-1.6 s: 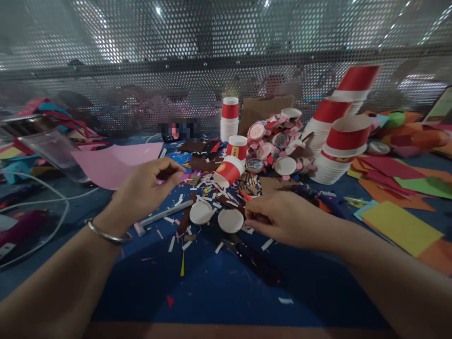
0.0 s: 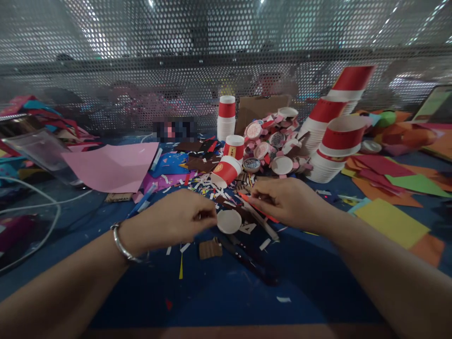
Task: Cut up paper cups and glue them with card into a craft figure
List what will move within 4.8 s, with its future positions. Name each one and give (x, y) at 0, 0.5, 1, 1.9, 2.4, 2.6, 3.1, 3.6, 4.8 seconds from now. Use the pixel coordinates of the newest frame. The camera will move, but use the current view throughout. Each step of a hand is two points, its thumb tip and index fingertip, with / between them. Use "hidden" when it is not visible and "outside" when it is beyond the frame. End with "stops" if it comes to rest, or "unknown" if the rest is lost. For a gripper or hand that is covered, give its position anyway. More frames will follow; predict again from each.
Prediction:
brown paper strip: (224, 202) (224, 203) (229, 185) (243, 186) (220, 168) (223, 157) (223, 172) (219, 172) (206, 171)
dark-handled scissors: (251, 258) (251, 258) (251, 258) (251, 258) (251, 258) (251, 258) (243, 252) (254, 236) (247, 188)
left hand: (217, 221)/(214, 226) (221, 205)/(226, 203) (219, 193)/(217, 185) (228, 187)/(227, 190) (222, 182)/(215, 182) (210, 172)/(207, 169) (211, 173)/(211, 169) (207, 167)/(205, 169) (199, 165)/(195, 168)
right hand: (251, 198)/(262, 204) (251, 199)/(263, 205) (253, 195)/(264, 201) (243, 194)/(256, 202) (251, 184)/(257, 191) (257, 183)/(264, 190) (248, 273)/(257, 263) (262, 252)/(270, 248) (243, 191)/(247, 197)

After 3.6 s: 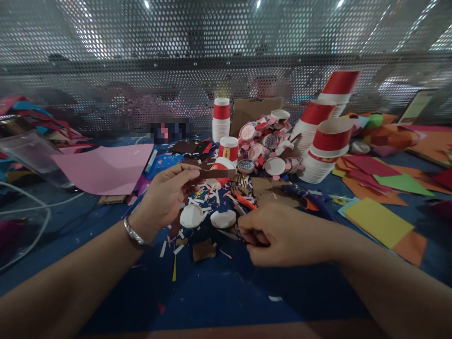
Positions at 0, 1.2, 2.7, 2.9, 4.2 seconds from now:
brown paper strip: (212, 174) (199, 173) (204, 182) (204, 181) (205, 185)
dark-handled scissors: (247, 237) (239, 190) (235, 190) (236, 189) (232, 185)
left hand: (200, 170)/(198, 171) (192, 168)/(188, 170) (206, 185)/(202, 178) (206, 186)/(204, 179) (220, 197)/(206, 174)
right hand: (254, 253)/(262, 248) (235, 193)/(239, 198) (232, 193)/(239, 202) (232, 192)/(239, 201) (226, 192)/(233, 193)

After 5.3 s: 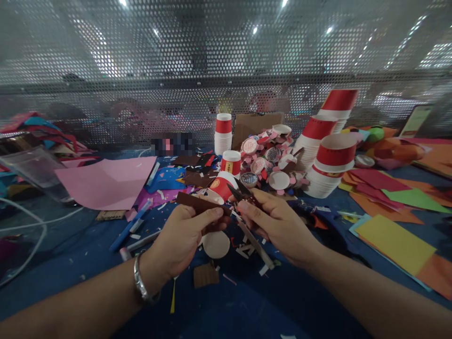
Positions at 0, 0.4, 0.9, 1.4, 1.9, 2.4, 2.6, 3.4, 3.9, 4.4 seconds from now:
brown paper strip: (203, 204) (201, 205) (199, 209) (204, 211) (197, 205) (194, 204) (195, 205) (200, 207) (190, 190) (203, 188)
dark-handled scissors: (244, 196) (240, 196) (241, 201) (245, 203) (237, 208) (234, 207) (234, 208) (237, 206) (238, 207) (241, 248)
left hand: (227, 208)/(228, 207) (226, 211)/(225, 208) (229, 211)/(226, 206) (235, 218)/(233, 214) (224, 205)/(221, 202) (224, 202)/(222, 200) (224, 204)/(221, 203) (227, 207)/(226, 212) (213, 196)/(209, 204) (215, 194)/(200, 193)
right hand: (238, 201)/(247, 217) (243, 196)/(236, 211) (233, 207)/(235, 217) (233, 212)/(236, 218) (238, 201)/(243, 223) (235, 206)/(243, 226) (233, 209)/(240, 227) (237, 204)/(244, 227) (239, 202)/(249, 223) (224, 258)/(241, 258)

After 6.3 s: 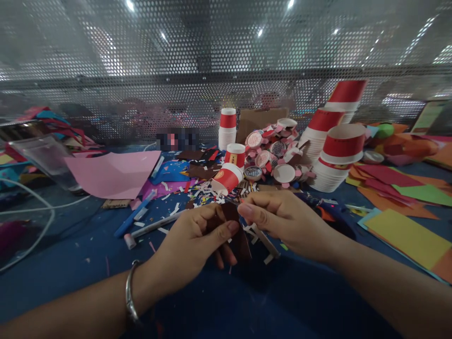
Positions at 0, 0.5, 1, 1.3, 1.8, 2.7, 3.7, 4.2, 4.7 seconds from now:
brown paper strip: (235, 231) (217, 225) (213, 217) (215, 217) (218, 218) (201, 207) (212, 222) (212, 223) (215, 226)
dark-handled scissors: (244, 213) (242, 205) (238, 207) (239, 211) (237, 211) (233, 275) (234, 282) stops
white pen: (266, 241) (266, 241) (266, 241) (266, 241) (266, 241) (266, 241) (249, 222) (254, 219) (240, 218)
left hand: (244, 221)/(239, 233) (230, 212)/(227, 222) (225, 217)/(219, 230) (225, 221)/(217, 238) (225, 219)/(218, 240) (215, 202)/(211, 204) (224, 216)/(217, 219) (224, 218)/(218, 219) (226, 225)/(222, 228)
right hand: (235, 207)/(258, 227) (242, 200)/(266, 219) (237, 207)/(257, 225) (236, 211)/(257, 229) (238, 209)/(265, 228) (228, 272)/(245, 268) (255, 221)/(259, 225) (259, 222)/(258, 220) (247, 225)/(237, 217)

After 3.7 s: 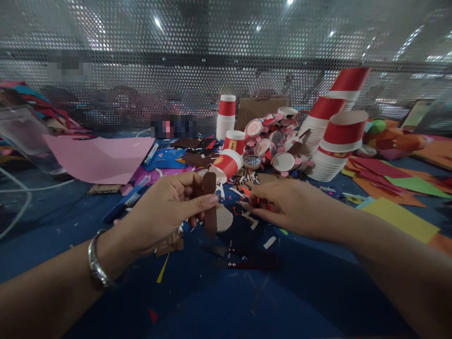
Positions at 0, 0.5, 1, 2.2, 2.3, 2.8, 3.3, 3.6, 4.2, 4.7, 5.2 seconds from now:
brown paper strip: (210, 203) (210, 205) (213, 208) (226, 216) (226, 221) (226, 226) (228, 232) (227, 232) (227, 236) stops
white pen: (247, 206) (254, 203) (242, 196) (238, 227) (277, 209) (285, 239) (276, 233) (276, 234) (270, 241) (271, 238) (274, 234)
left hand: (223, 197)/(216, 200) (223, 198)/(217, 201) (225, 207)/(220, 210) (234, 204)/(226, 210) (235, 206)/(231, 217) (245, 228)/(237, 234) (247, 230)/(239, 235) (246, 227)/(237, 238) (252, 242)/(237, 238) (251, 236)/(237, 239) (248, 232)/(236, 237)
right hand: (254, 206)/(258, 210) (258, 205)/(257, 204) (248, 205)/(238, 196) (245, 207)/(225, 199) (249, 205)/(235, 197) (244, 222)/(236, 215) (241, 219)/(234, 212) (240, 220)/(233, 213) (239, 226)/(231, 222) (241, 222)/(233, 218) (242, 218)/(232, 215)

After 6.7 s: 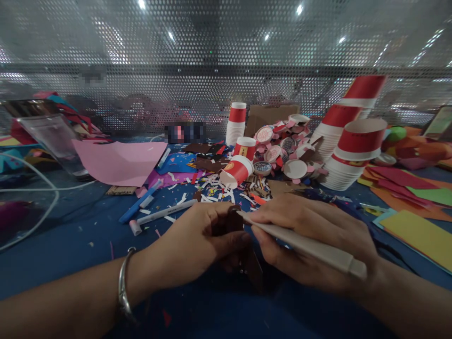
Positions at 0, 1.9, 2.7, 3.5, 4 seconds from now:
brown paper strip: (244, 245) (215, 197) (217, 194) (221, 198) (220, 200)
dark-handled scissors: (248, 269) (248, 269) (252, 268) (259, 203) (252, 200)
white pen: (304, 244) hidden (248, 225) stops
left hand: (270, 236)/(249, 242) (227, 196)/(229, 194) (223, 193)/(214, 184) (230, 199)/(228, 185) (228, 194)/(226, 178)

